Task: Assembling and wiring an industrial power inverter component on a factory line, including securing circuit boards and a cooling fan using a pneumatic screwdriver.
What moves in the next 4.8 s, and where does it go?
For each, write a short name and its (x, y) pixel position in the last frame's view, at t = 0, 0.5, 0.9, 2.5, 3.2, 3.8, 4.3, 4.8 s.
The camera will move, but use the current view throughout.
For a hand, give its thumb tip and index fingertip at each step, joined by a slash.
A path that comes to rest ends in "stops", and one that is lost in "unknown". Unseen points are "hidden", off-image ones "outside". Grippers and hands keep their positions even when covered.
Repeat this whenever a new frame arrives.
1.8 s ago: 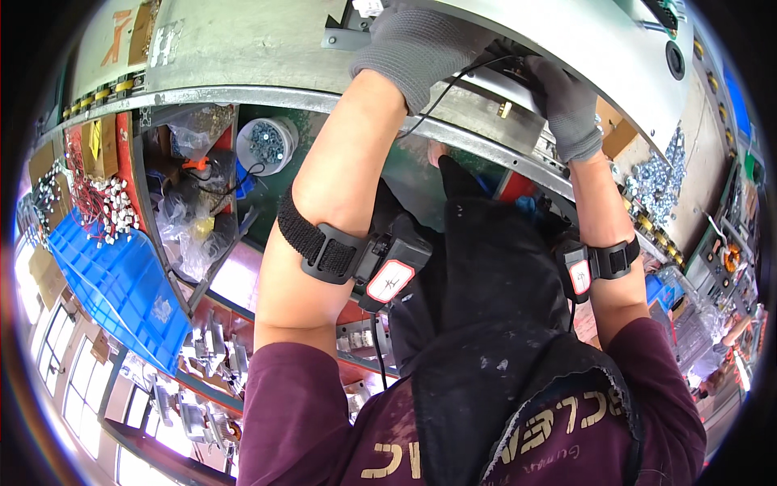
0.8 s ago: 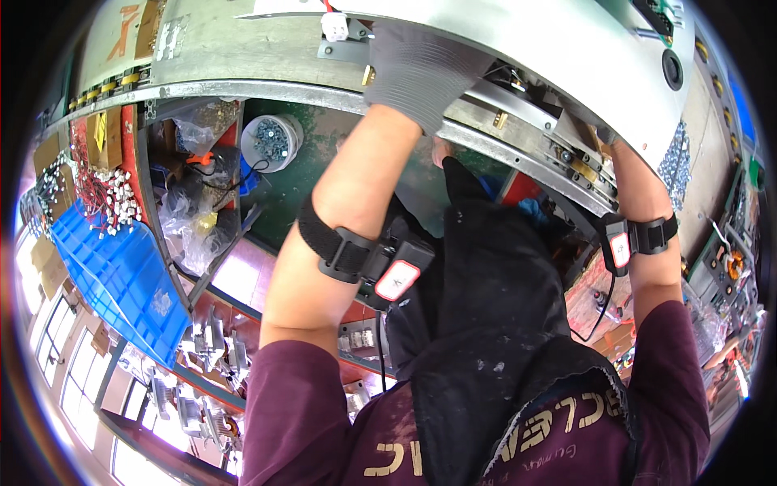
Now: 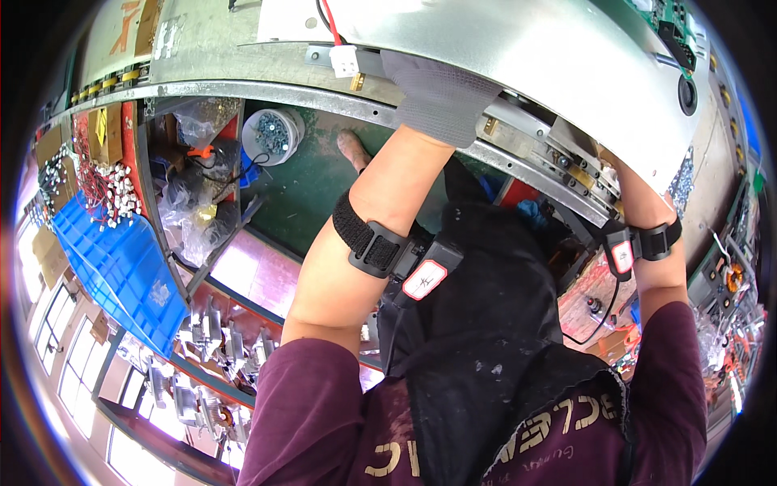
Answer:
metal inverter chassis: (510, 43) (490, 22) outside outside outside outside outside outside
silver pneumatic driver with long socket: hidden hidden hidden hidden (616, 8) (600, 11) (613, 15) (612, 11)
left hand: (501, 46)/(480, 21) (479, 35)/(457, 11) (477, 54)/(465, 29) (474, 112)/(465, 90) (459, 129)/(453, 115) (464, 134)/(464, 127) (482, 133)/(467, 127) (462, 139)/(452, 129)

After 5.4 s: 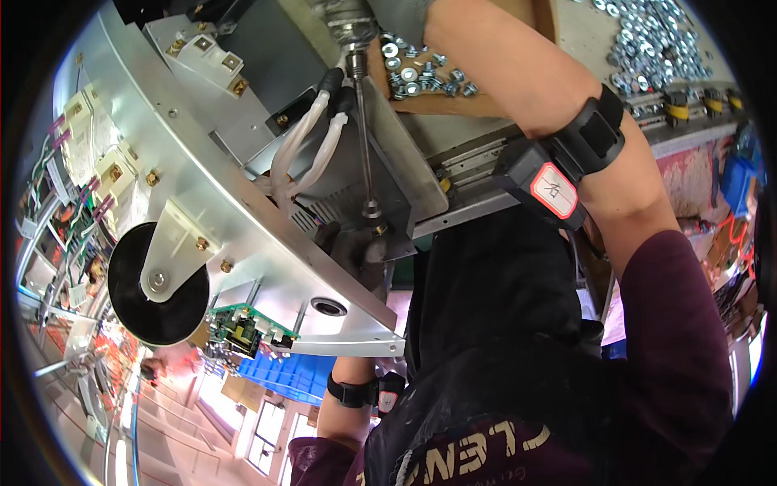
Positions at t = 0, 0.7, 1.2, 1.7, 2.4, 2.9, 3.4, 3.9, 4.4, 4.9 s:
metal inverter chassis: (212, 182) (204, 162) (219, 177) (196, 138) (196, 138) (196, 138) (196, 138) (225, 155) stops
silver pneumatic driver with long socket: (352, 27) (357, 23) (339, 41) hidden hidden hidden hidden hidden hidden hidden
red and black cable with white connector: hidden hidden hidden hidden (268, 461) (270, 427) hidden hidden hidden hidden
left hand: (378, 243)/(370, 242) (372, 243)/(363, 244) (385, 247)/(375, 246) (380, 281)/(366, 259) (306, 454)/(287, 404) (270, 419)/(264, 400) unknown

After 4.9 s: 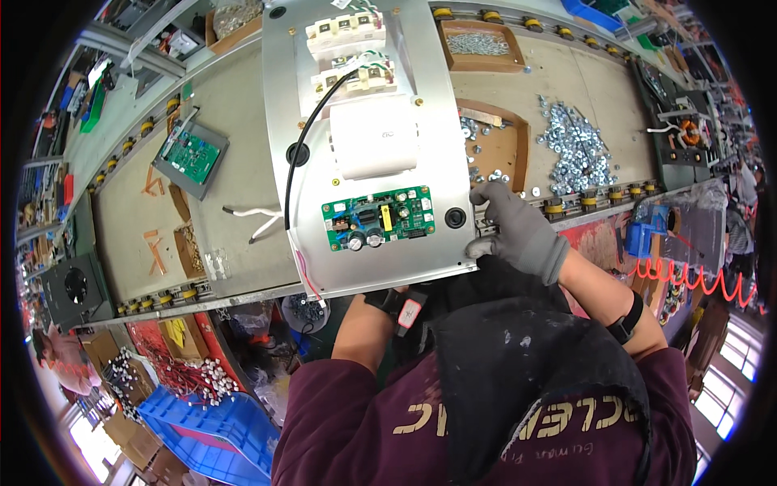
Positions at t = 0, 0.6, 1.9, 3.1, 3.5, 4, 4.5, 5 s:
metal inverter chassis: (364, 134) (367, 134) (371, 146) (352, 152) (342, 117) (316, 121) (273, 163) (307, 189)
red and black cable with white connector: hidden hidden hidden (439, 224) (233, 152) stops
left hand: (425, 239)/(421, 213) (414, 243)/(406, 217) (430, 241)/(417, 212) (418, 247)/(405, 218) (382, 294)/(386, 271) (327, 291)/(319, 273) (155, 283)/(170, 274) (176, 172)/(185, 192)
right hand: (469, 254)/(475, 201) (468, 254)/(476, 195) (469, 256)/(462, 189) (458, 257)/(455, 204) outside (417, 23)/(397, 20) (433, 52)/(426, 45) (465, 111)/(482, 107)

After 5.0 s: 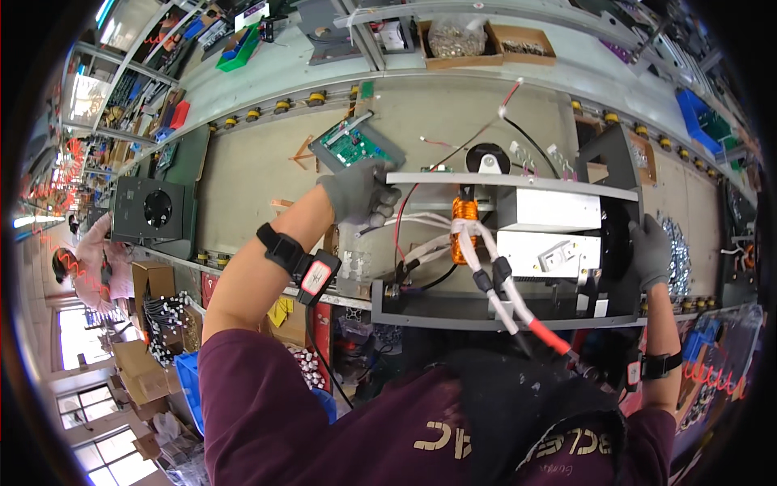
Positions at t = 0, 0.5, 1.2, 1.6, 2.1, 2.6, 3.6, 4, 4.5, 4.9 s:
metal inverter chassis: (510, 237) (561, 245) stops
red pneumatic screwdriver: hidden hidden (663, 381) (684, 378) (723, 369) (684, 356) (695, 341) (699, 314) (688, 308) (691, 330)
red and black cable with white connector: (455, 152) (455, 152) (455, 152) (455, 152) (455, 152) (455, 152) (455, 152) (455, 152) (488, 178) (488, 228)
left hand: (393, 163)/(400, 188) (355, 244)/(348, 238) (339, 239)/(339, 235) (310, 268)/(309, 254) (349, 191)/(358, 170) (543, 213)/(551, 237) (584, 216)/(579, 256) (447, 151)/(458, 191) (463, 223)/(465, 219) (482, 219)/(480, 215)
right hand: (634, 224)/(642, 223) (670, 238)/(671, 236) (655, 361)/(653, 364) (653, 369)/(648, 369) (727, 374)/(731, 356) (696, 367)/(728, 300) (703, 347)/(733, 291) (730, 353)/(746, 317) (723, 343)/(736, 302) (718, 355)/(732, 325)

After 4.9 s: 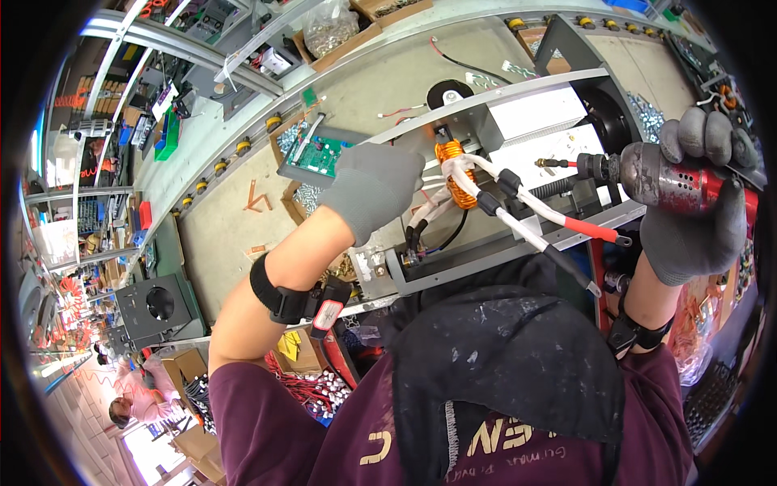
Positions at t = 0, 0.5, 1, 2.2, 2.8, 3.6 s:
red pneumatic screwdriver: (680, 185) (690, 155) (668, 113) (612, 115) (600, 125) (569, 124)
red and black cable with white connector: (419, 188) (404, 158) (419, 169) (414, 166) (409, 172) (403, 173)
left hand: (398, 183)/(396, 181) (438, 184)/(434, 187) (458, 231)/(444, 223) (453, 202)/(455, 210) (454, 207)/(452, 218) (455, 196)/(448, 198)
right hand: (736, 202)/(734, 150) (734, 168)/(729, 118) (701, 112)/(692, 72) (583, 120)/(580, 81) (547, 142)/(546, 113) (513, 151)/(505, 126)

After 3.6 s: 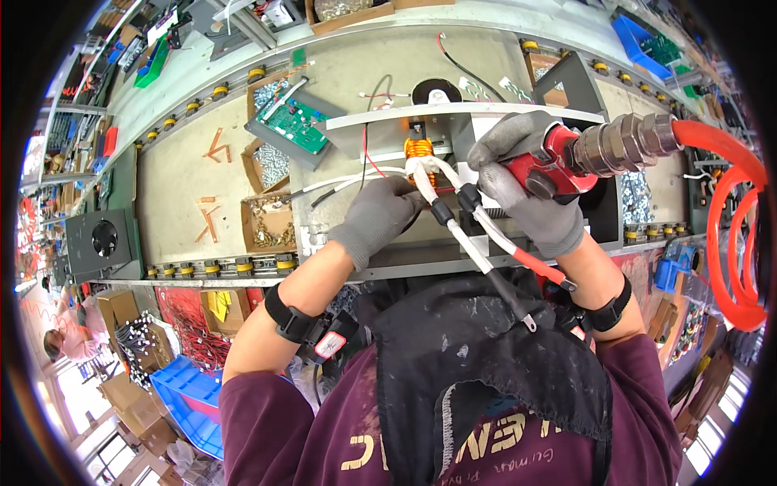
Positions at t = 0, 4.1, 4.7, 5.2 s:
red pneumatic screwdriver: (552, 164) hidden (711, 215) (665, 168)
red lead wire with ring terminal: hidden (171, 333) (595, 173) (543, 193)
left hand: (415, 196)/(408, 195) (165, 330)/(186, 327) (578, 184)/(565, 183) (537, 199)/(517, 207)

